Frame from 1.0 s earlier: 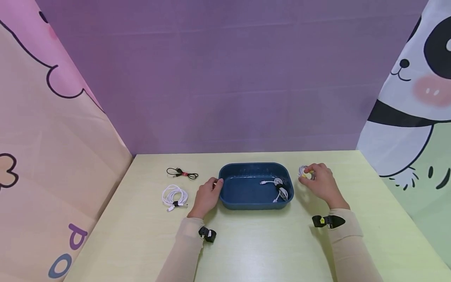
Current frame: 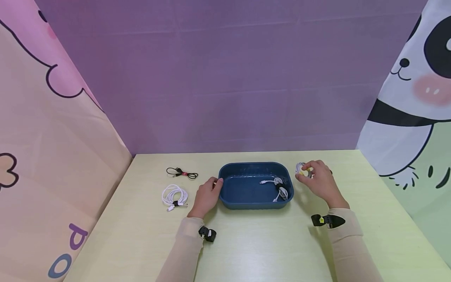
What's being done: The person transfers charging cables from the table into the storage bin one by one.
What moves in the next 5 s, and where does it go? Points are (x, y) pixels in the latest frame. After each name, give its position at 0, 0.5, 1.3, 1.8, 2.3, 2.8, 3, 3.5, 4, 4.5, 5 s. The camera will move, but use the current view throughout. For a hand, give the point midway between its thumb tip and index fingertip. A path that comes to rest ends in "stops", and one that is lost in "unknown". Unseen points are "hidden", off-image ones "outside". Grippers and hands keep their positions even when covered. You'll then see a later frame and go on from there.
white coiled cable with yellow tie: (304, 170) (301, 170) (299, 171) (295, 171) (293, 171) (291, 173) (289, 173) (287, 173) (285, 174) (282, 176) (279, 177)
right hand: (292, 172) (289, 172) (287, 172) (284, 173) (282, 174) (279, 174) (279, 175) (276, 175) (275, 176) (272, 177) (269, 179)

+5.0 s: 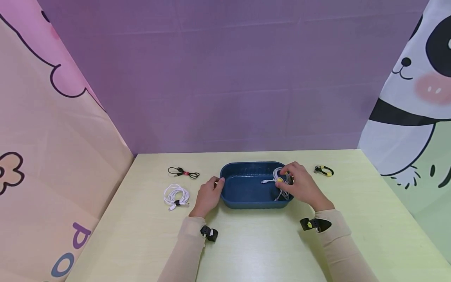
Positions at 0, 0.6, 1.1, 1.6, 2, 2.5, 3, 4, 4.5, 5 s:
white coiled cable with yellow tie: (280, 176) (278, 177) (276, 178) (275, 179) (274, 180) (273, 182) (272, 183) (268, 186) (266, 188) (263, 193)
right hand: (271, 179) (268, 179) (266, 180) (265, 182) (264, 183) (262, 184) (262, 183) (256, 185) stops

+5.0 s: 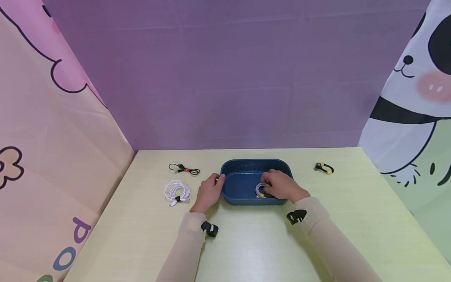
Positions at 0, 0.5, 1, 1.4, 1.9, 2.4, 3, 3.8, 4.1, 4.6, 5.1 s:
black cable with yellow tie: (324, 168) (324, 168) (324, 168) (324, 168) (324, 168) (324, 168) (324, 168) (322, 168) (322, 169) (320, 167) (314, 161)
right hand: (255, 185) (256, 186) (257, 182) (269, 171) (290, 166) (308, 163) (312, 164) (314, 167) (312, 169) (310, 167) (304, 161)

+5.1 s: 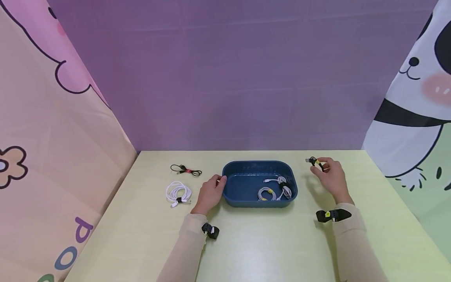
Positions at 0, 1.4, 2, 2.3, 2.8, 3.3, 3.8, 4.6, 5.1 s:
black cable with yellow tie: (317, 163) (316, 157) (311, 157) (310, 158) (307, 157) (299, 159) (295, 160) (293, 161) (288, 163)
right hand: (306, 163) (304, 156) (300, 156) (299, 156) (296, 157) (289, 158) (285, 159) (283, 160) (279, 162)

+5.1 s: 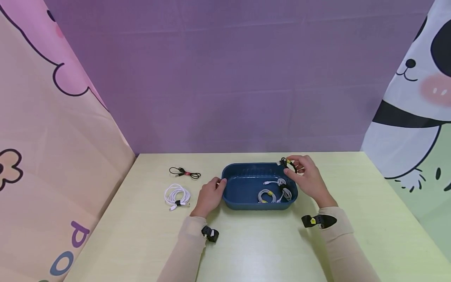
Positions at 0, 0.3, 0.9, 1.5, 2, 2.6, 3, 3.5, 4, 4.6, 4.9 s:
black cable with yellow tie: (288, 164) (285, 166) (283, 167) (279, 169) (277, 170) (275, 171) (274, 172) (272, 173) (270, 175) stops
right hand: (279, 163) (275, 165) (273, 167) (269, 168) (267, 170) (265, 172) (264, 173) (263, 174) (261, 176) stops

